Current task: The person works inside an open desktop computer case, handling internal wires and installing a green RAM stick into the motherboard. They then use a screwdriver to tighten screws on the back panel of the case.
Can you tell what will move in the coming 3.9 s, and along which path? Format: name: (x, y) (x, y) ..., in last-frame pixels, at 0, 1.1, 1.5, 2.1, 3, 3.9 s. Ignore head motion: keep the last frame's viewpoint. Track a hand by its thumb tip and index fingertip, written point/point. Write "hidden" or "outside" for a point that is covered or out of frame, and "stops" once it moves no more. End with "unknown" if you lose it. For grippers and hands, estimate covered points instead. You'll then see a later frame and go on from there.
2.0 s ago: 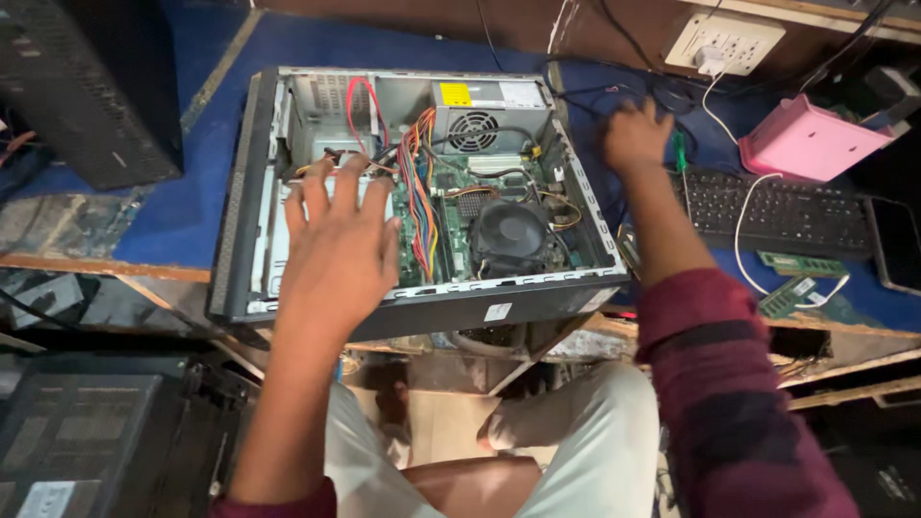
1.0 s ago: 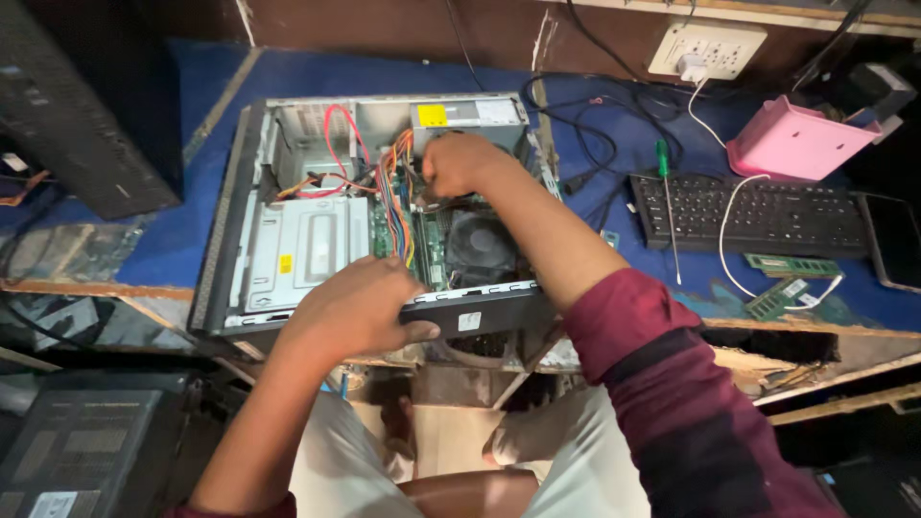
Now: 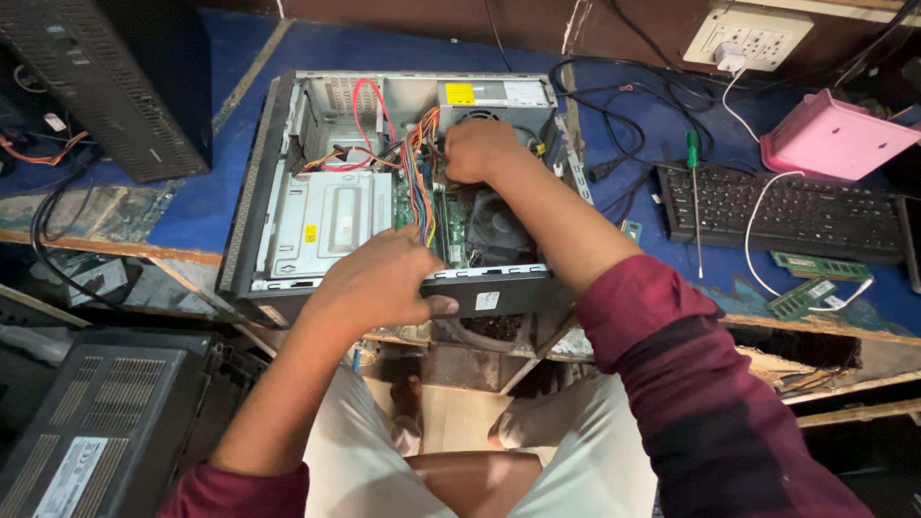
left hand: (448, 318)/(434, 284) (378, 204)/(357, 165) (380, 197)/(359, 161) (380, 205)/(360, 173) (428, 316)/(449, 241) (492, 297)/(459, 254)
right hand: (458, 172)/(459, 162) (439, 180)/(455, 172) (440, 184)/(458, 179) (443, 186)/(458, 186) (447, 200)/(463, 194) (464, 163)/(472, 154)

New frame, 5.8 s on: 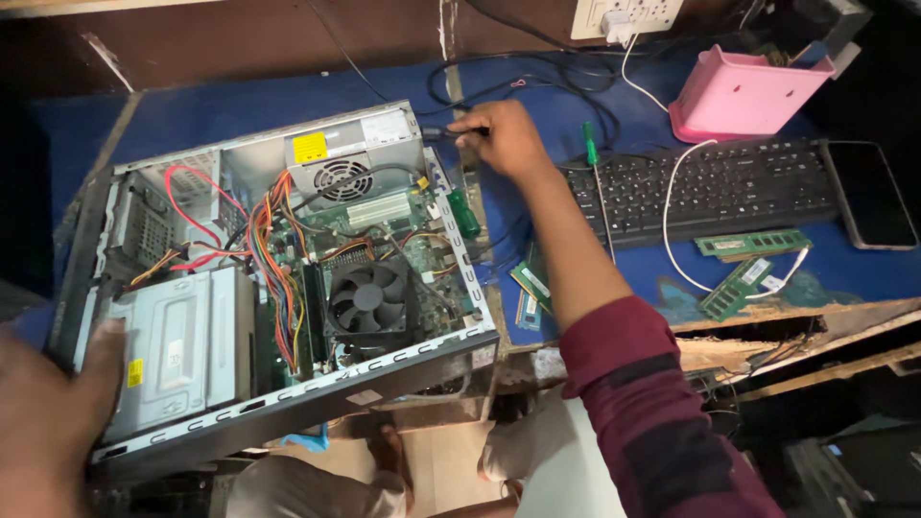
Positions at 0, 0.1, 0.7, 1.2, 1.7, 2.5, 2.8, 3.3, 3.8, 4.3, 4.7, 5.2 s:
right hand: (465, 140)/(452, 124) (463, 141)/(451, 126) (457, 141)/(449, 126) (458, 143)/(451, 126) (564, 309)/(585, 277) (574, 246)/(583, 240) (566, 251)/(577, 242) (567, 249)/(580, 245) (565, 251)/(581, 248) (559, 255)/(587, 243) (556, 258)/(588, 246) (545, 261)/(592, 242)

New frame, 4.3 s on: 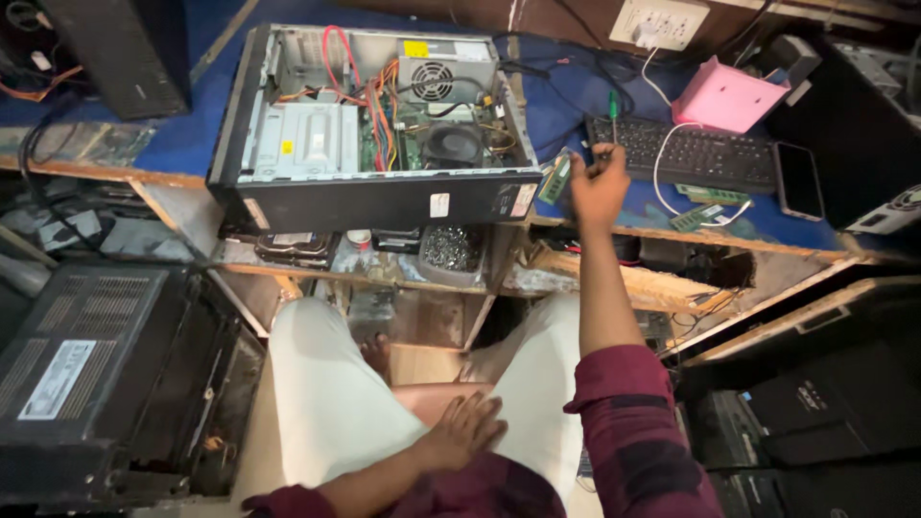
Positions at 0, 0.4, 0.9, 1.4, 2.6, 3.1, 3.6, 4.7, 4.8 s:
left hand: (488, 442)/(503, 420) (476, 423)/(497, 390) (478, 442)/(495, 416) (475, 445)/(497, 421) (393, 141)/(386, 122) (386, 187)/(393, 161) (385, 187)/(384, 169) (385, 200)/(383, 175) (386, 202)/(384, 174)
right hand: (574, 159)/(596, 153) (572, 159)/(596, 154) (565, 159)/(600, 149) (561, 160)/(600, 149) (550, 120)/(552, 116) (518, 71)/(518, 68) (517, 74)/(518, 67) (425, 83)/(418, 79) (403, 89)/(400, 86)

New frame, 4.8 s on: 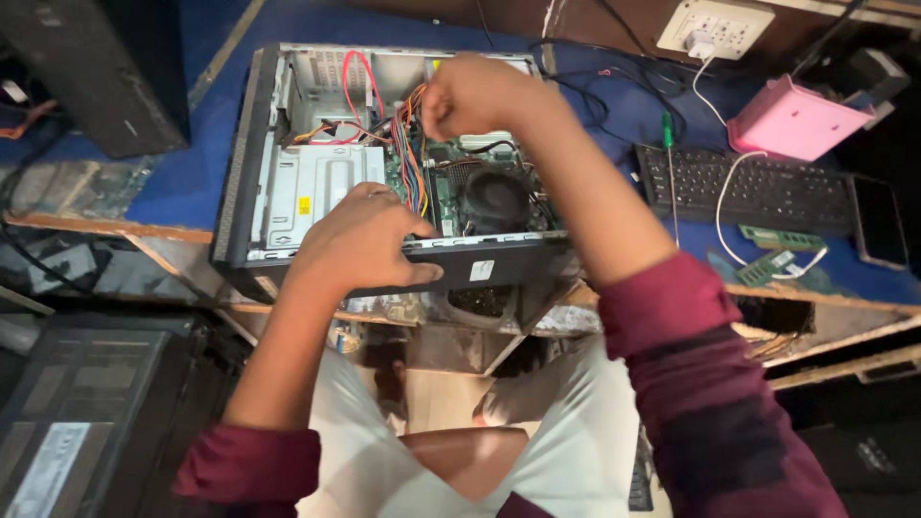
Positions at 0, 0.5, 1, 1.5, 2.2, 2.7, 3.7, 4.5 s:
green RAM stick with white label: hidden (429, 183) (430, 188) (431, 190) (637, 92) (760, 271) (764, 259) (764, 259)
left hand: (431, 282)/(427, 243) (429, 289)/(429, 242) (428, 291)/(425, 249) (444, 249)/(425, 237) (453, 234)/(437, 219) (422, 230)/(405, 223) (418, 239)/(407, 224) (420, 262)/(402, 231)
right hand: (446, 133)/(441, 129) (434, 153)/(431, 143) (433, 141)/(435, 139) (428, 165)/(437, 148) (701, 110)/(682, 127) (808, 286)/(784, 296) (839, 122)/(850, 122) (919, 61)/outside

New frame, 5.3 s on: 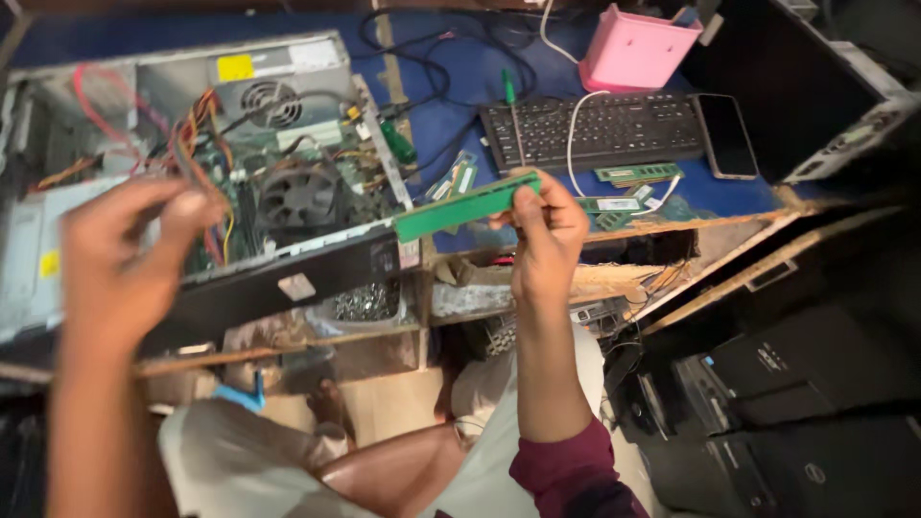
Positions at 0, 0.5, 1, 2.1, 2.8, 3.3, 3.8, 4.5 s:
bunch of green RAM sticks: (468, 207) (455, 217) (453, 148) (464, 165) (443, 134) (442, 133) (450, 133) (455, 131)
green RAM stick: hidden hidden hidden hidden (532, 192) (535, 184) (495, 210) (487, 199)
slim green RAM stick with black chips: hidden hidden hidden hidden (453, 164) (453, 167) (461, 168) (539, 178)
left hand: (211, 199)/(214, 200) (483, 203)/(470, 233) (461, 154)/(468, 140) (468, 178)/(458, 152) (459, 160)/(460, 123) (458, 162)/(457, 124) (463, 167)/(462, 138) (459, 155)/(462, 151)
right hand: (524, 188)/(514, 173) (503, 196)/(503, 174) (461, 210)/(487, 188) (477, 214)/(481, 176) (534, 207)/(524, 165) (535, 194)/(532, 178) (482, 210)/(479, 199) (548, 181)/(549, 173)

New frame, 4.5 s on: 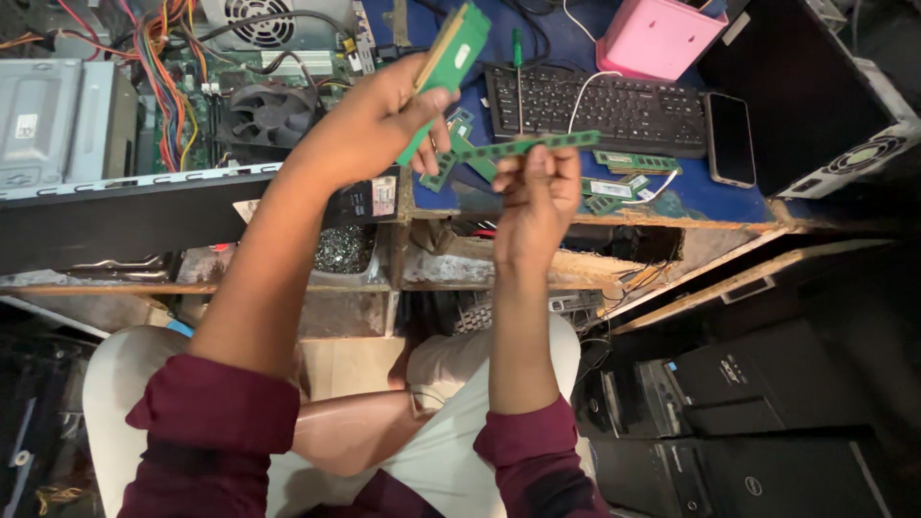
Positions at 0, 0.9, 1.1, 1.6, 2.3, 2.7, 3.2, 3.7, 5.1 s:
bunch of green RAM sticks: (446, 72) (450, 69) (444, 74) (474, 117) (472, 119) (478, 128) (475, 142) (482, 160) (630, 170)
slim green RAM stick with black chips: (530, 145) (476, 173) (468, 178) hidden hidden hidden hidden hidden (451, 182)
green RAM stick with chips and white label: hidden hidden hidden hidden hidden hidden hidden (481, 129) (443, 103)
left hand: (446, 99)/(452, 98) (438, 75)/(458, 96) (436, 85)/(457, 97) (462, 137)/(467, 139) (459, 127)/(461, 142) (463, 132)/(470, 138) (460, 144)/(462, 148) (459, 150)/(473, 139) (431, 105)/(460, 100)
right hand: (539, 149)/(541, 142) (456, 160)/(462, 154) (451, 165)/(455, 159) (480, 148)/(474, 141) (510, 148)/(503, 155) (499, 146)/(490, 143) (504, 148)/(499, 147) (507, 143)/(514, 130) (644, 155)/(717, 170)

